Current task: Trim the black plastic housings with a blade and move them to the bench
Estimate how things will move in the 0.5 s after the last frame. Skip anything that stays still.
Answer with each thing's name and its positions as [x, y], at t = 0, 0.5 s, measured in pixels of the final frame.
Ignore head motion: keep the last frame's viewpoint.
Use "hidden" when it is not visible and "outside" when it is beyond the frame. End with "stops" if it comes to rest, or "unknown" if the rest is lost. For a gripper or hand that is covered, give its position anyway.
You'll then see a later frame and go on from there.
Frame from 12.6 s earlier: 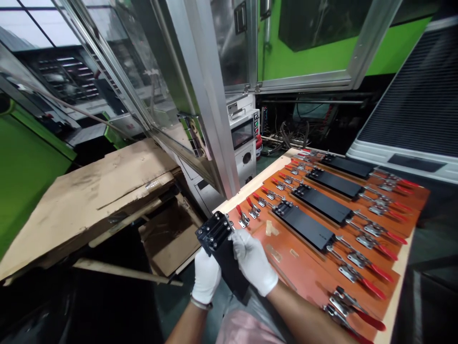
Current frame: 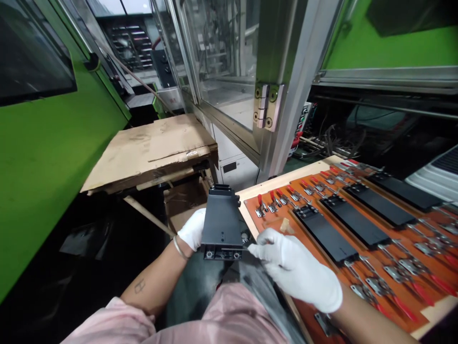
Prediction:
thin metal trimming blade: [242, 248] [244, 259]

